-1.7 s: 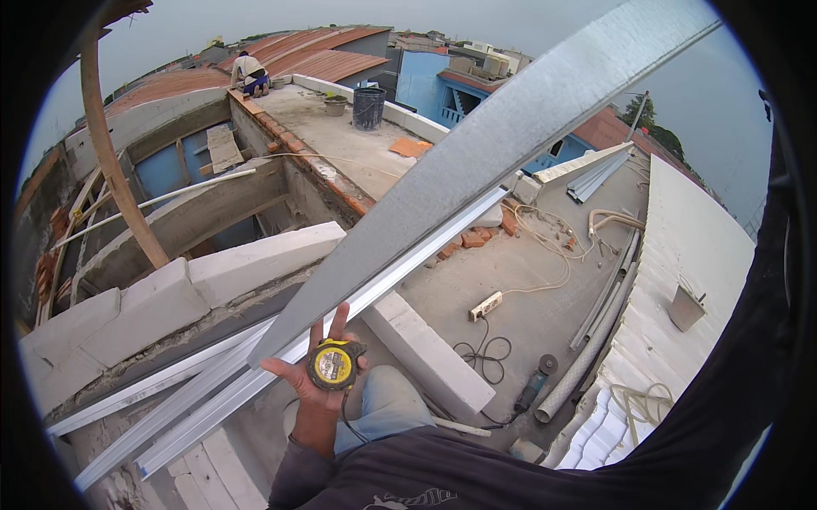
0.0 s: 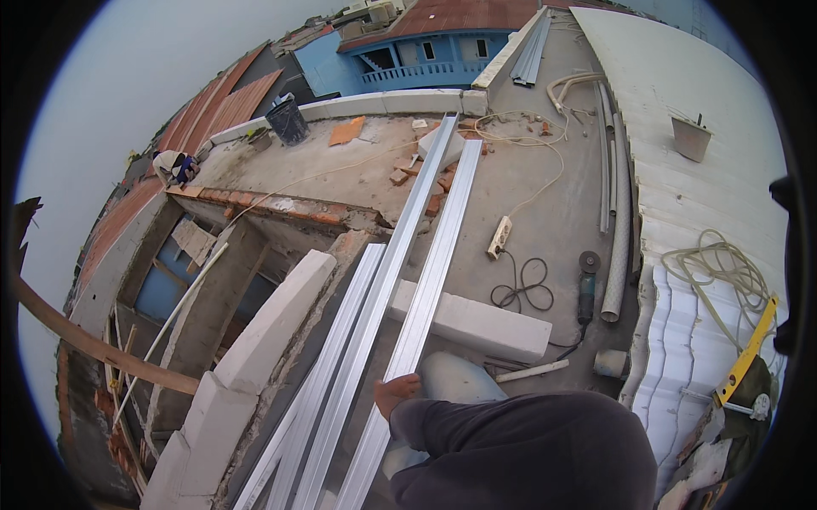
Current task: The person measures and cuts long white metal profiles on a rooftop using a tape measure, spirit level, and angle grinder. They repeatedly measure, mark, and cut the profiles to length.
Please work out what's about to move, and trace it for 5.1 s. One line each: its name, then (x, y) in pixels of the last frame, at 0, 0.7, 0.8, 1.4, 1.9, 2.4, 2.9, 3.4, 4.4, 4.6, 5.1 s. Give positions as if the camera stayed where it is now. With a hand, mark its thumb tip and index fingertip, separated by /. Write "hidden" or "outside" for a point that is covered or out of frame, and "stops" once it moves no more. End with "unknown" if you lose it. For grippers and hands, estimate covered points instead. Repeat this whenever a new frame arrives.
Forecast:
yellow and black tape measure: hidden (416, 458) (418, 458) (390, 434) (372, 417) (375, 395) (377, 400) (381, 401) (388, 397) (396, 392) (370, 455)
black marker pen: hidden hidden hidden hidden (552, 349) (548, 349) (550, 349) (551, 352) (559, 349) (568, 346) (486, 285)
left hand: outside (418, 459)/(397, 436) (418, 451)/(416, 442) outside (380, 397)/(377, 412) (382, 375)/(379, 392) (383, 375)/(382, 393) (387, 379)/(385, 397) (397, 377)/(389, 396) (401, 378)/(390, 393) (377, 440)/(369, 457)
right hand: (378, 381)/(411, 381) (411, 449)/(421, 452) (414, 448)/(423, 448) (542, 196)/(538, 201) (561, 332)/(564, 331) (555, 356)/(555, 350) (556, 354)/(557, 349) (554, 363)/(553, 361) (569, 345)/(574, 341) (585, 309)/(587, 303) (487, 283)/(479, 284)

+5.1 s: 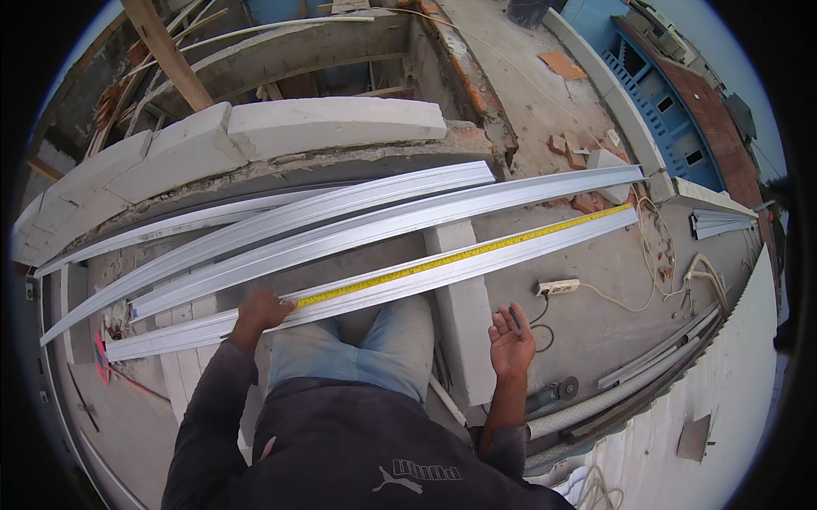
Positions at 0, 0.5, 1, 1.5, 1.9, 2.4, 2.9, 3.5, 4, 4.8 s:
black marker pen: (514, 319) (482, 256) (460, 238) (443, 240) stops
right hand: (516, 318)/(512, 308) (468, 257)/(464, 253) (443, 248)/(446, 249) (426, 251)/(432, 249) stops

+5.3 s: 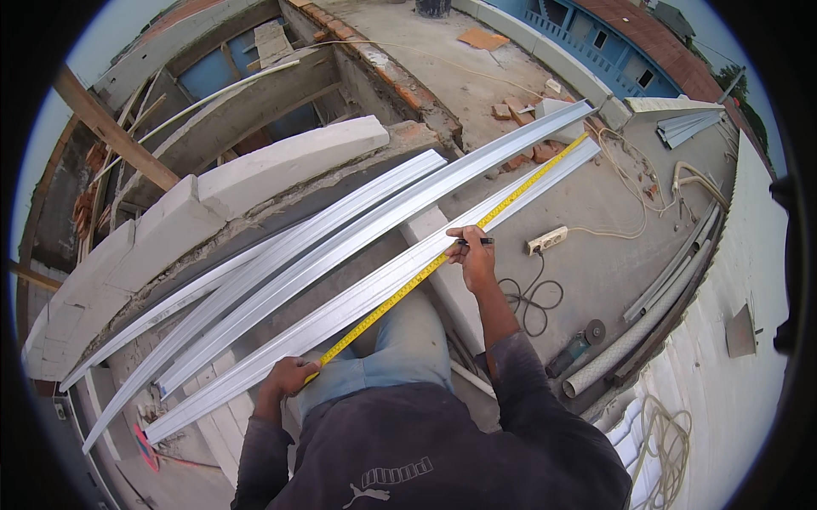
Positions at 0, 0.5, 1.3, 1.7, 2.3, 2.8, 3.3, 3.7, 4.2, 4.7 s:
yellow and black tape measure: (308, 374) (329, 380) (405, 349) (408, 340) (330, 329) (401, 274) (392, 284) (405, 267) (446, 235) (444, 234)
black marker pen: (476, 241) (397, 331) hidden hidden hidden (443, 264) (444, 274) (469, 260) (497, 244) (495, 245)
left hand: (318, 367)/(305, 374) (340, 372)/(337, 371) (181, 406)/(182, 398) (183, 432)/(183, 428) (218, 392)/(220, 391) (223, 400)/(224, 396) (225, 382)/(229, 379) (238, 372)/(238, 372) (236, 377)/(231, 375) (237, 377)/(229, 376)
right hand: (467, 234)/(456, 239) (384, 325)/(379, 329) (427, 333)/(433, 319) (430, 323)/(439, 313) (321, 337)/(332, 326) (391, 280)/(399, 269) (385, 291)/(395, 280) (411, 264)/(419, 254) (441, 237)/(452, 228) (436, 238)/(448, 229)

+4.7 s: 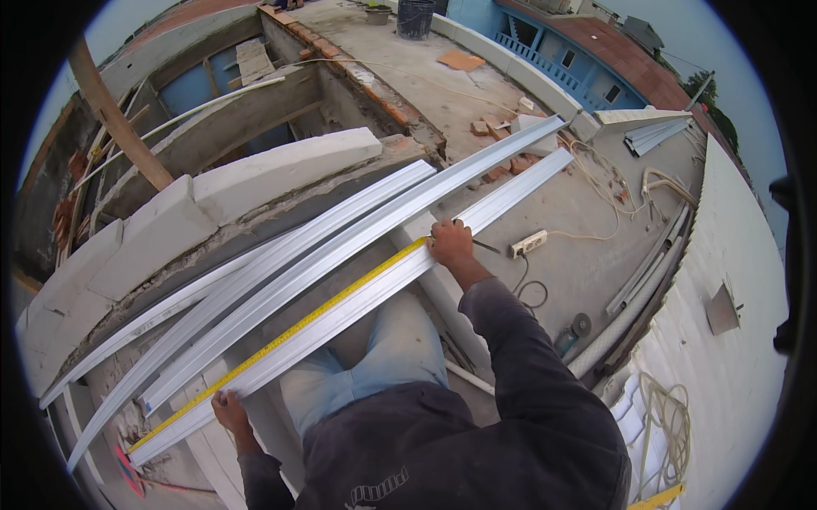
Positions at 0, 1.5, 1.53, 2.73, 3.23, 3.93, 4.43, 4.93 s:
yellow and black tape measure: (437, 237) (412, 366) (412, 366) (271, 421) (322, 347) (269, 388) (270, 374) (263, 359)
black marker pen: (484, 246) hidden hidden hidden hidden (471, 220) (473, 223) (422, 335)
left hand: (227, 391)/(218, 391) (305, 388)/(303, 366) (324, 392)/(321, 370) (213, 433)/(210, 427) (339, 339)/(320, 342) (273, 381)/(256, 390) (279, 371)/(262, 380) (272, 354)/(256, 357)
right hand: (428, 241)/(439, 233) (401, 389)/(407, 362) (400, 388)/(407, 361) (579, 224)/(579, 223) (441, 245)/(429, 258) (463, 209)/(453, 223) (466, 213)/(460, 229) (410, 322)/(403, 331)

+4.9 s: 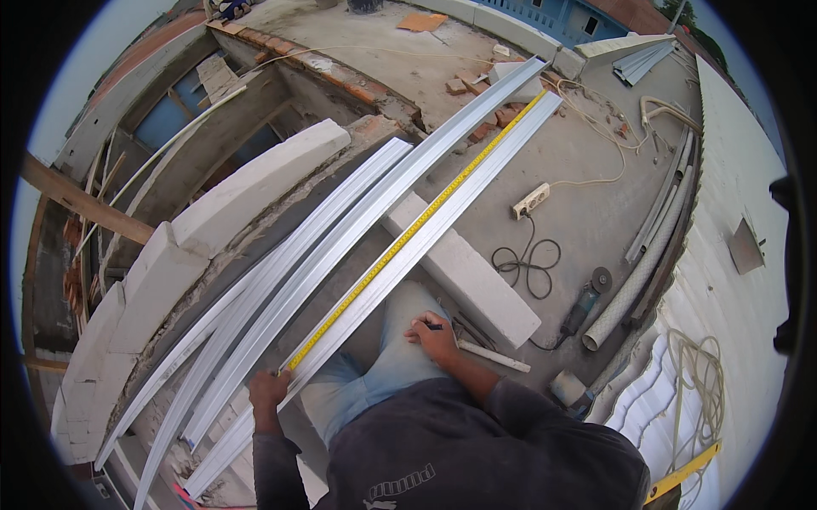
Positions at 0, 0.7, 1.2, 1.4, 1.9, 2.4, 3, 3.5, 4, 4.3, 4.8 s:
yellow and black tape measure: (281, 377) (280, 374) (314, 384) (330, 402) (318, 419) (396, 357) (457, 400) (486, 419) (495, 416) (495, 416) hidden
black marker pen: (430, 325) (420, 317) (381, 330) hidden hidden hidden hidden hidden hidden hidden hidden
yellow spirit level: (684, 473) (684, 473) (684, 473) (684, 473) (684, 473) (684, 473) (684, 473) (684, 473) (684, 473) (702, 460) (698, 463)
metal profile with blue end label: (322, 259) (322, 259) (322, 259) (322, 259) (322, 259) (322, 259) (322, 259) (341, 212) (322, 229) (309, 252) (318, 250)
left hand: (288, 372)/(275, 377) (288, 370)/(274, 374) (322, 377)/(313, 382) (345, 394)/(339, 396) (332, 416)/(326, 415) (367, 389)/(364, 355) (263, 355)/(244, 334) (249, 355)/(238, 348) (250, 351)/(240, 347) (255, 352)/(244, 345) (283, 315)/(269, 301)
right hand: (415, 314)/(410, 325) (407, 313)/(406, 320) (367, 332)/(367, 333) (374, 322)/(377, 323) (358, 338)/(364, 341) (384, 369)/(387, 348) (499, 398)/(505, 396) (489, 405)/(491, 404) (699, 408)/(702, 417) (692, 457)/(690, 460) (694, 462)/(696, 466)

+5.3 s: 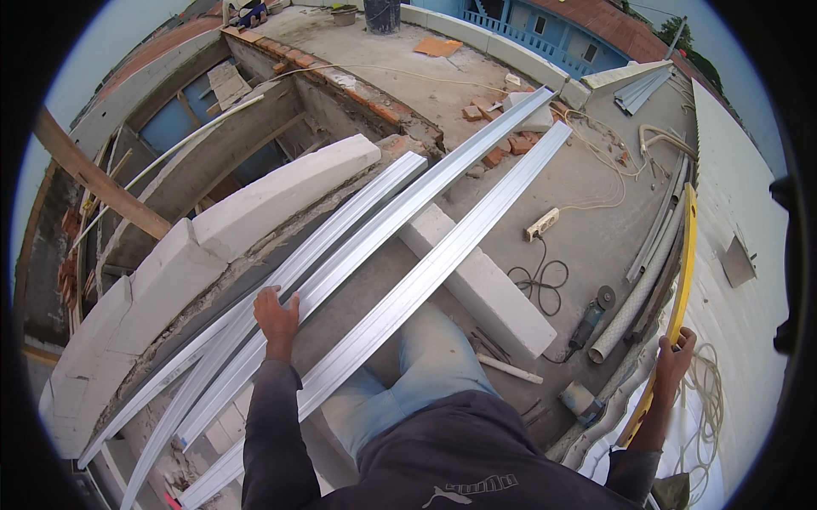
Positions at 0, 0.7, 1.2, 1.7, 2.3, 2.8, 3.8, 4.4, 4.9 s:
black marker pen: hidden hidden hidden hidden hidden hidden (510, 345) (436, 258) (433, 261)
yellow spirit level: (677, 325) (513, 291) (507, 268) (533, 313) (526, 312) (482, 293) (474, 322) (459, 320) (457, 318)
metal profile with blue end label: (334, 272) (334, 272) (334, 272) (320, 312) (336, 291) (344, 256) stops
long silver ribbed metal profile: (243, 325) (207, 369) (201, 371) (253, 298) stops
left hand: (297, 297)/(277, 287) (289, 310)/(267, 292) (279, 307)/(261, 287) (306, 316)/(278, 303) (305, 339)/(282, 309) (365, 320)/(347, 299) (407, 276)/(378, 255) stops
right hand: (667, 341)/(681, 331) (472, 329)/(488, 310) (460, 319)/(476, 309) (532, 340)/(544, 334) (530, 353)/(545, 339) (506, 350)/(517, 322) (489, 355)/(498, 330) (430, 259)/(426, 255) (427, 262)/(425, 257)

